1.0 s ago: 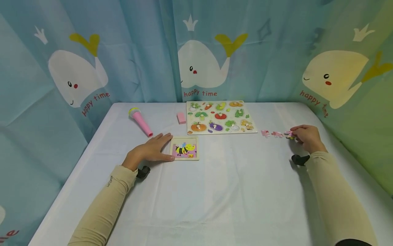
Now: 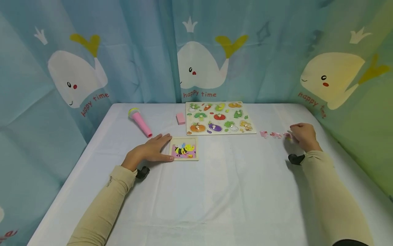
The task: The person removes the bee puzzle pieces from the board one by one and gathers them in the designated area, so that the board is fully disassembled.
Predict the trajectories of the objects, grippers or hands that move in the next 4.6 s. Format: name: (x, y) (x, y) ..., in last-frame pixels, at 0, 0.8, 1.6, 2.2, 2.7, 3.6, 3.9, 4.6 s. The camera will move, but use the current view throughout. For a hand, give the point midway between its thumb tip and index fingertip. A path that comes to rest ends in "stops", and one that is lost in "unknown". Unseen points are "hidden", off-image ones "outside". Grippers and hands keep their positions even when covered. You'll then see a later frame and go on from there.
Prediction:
right hand: (301, 128) (270, 115) (235, 115) (211, 123) (195, 131) (187, 143) stops

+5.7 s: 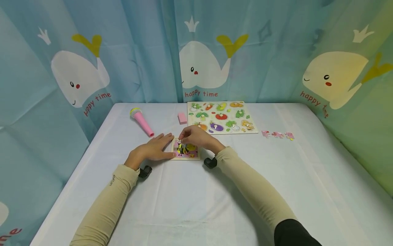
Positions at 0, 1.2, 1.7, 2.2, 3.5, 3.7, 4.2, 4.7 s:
pink puzzle piece with striped bee tail: (178, 146) (205, 137) (224, 133) (236, 131) (260, 134) (263, 136) (269, 140) (271, 141)
right hand: (188, 142) (214, 133) (233, 130) (245, 128) (270, 131) (273, 132) (278, 135) (279, 138)

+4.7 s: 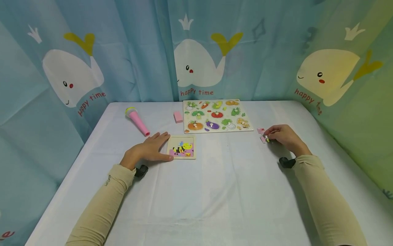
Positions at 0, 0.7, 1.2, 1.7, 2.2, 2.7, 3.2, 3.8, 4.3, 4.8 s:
right hand: (274, 135) (275, 136) (276, 134) (263, 127) (244, 124) (224, 126) (205, 131) (194, 138) (193, 142) (189, 144)

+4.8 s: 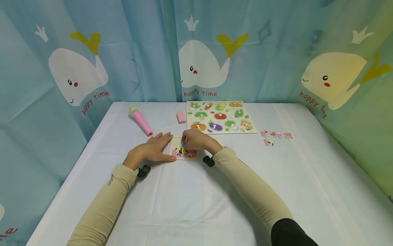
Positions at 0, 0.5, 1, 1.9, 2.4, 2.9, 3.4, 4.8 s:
puzzle piece with blue wing and bee stripes: (184, 148) (183, 149) (184, 147) (183, 146) (184, 144) (191, 142) (201, 138) (234, 131)
right hand: (192, 145) (192, 143) (192, 142) (192, 142) (193, 139) (200, 136) (209, 133) (243, 126)

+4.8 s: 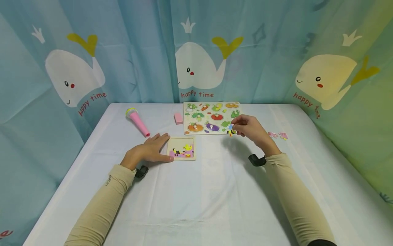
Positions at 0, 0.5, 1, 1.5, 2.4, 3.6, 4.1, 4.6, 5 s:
puzzle piece with blue wing and bee stripes: (231, 131) (243, 129) (256, 130) (271, 132) (276, 142) stops
right hand: (239, 126) (252, 124) (265, 125) (278, 127) (285, 137) (281, 130) (259, 121) (230, 123) (215, 128)

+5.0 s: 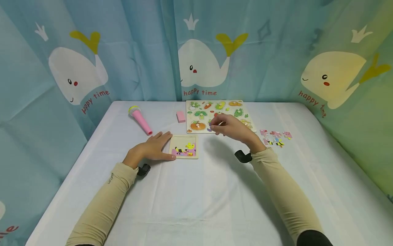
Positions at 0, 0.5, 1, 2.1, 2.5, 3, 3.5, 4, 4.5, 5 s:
yellow bee face puzzle piece: (190, 146) (190, 146) (190, 146) (190, 146) (189, 145) (188, 145) (189, 145) (190, 141) (202, 135) (215, 131)
right hand: (218, 127) (205, 135) (198, 142) (197, 147) (197, 147) (196, 145) (197, 144) (201, 138) (214, 132) (228, 128)

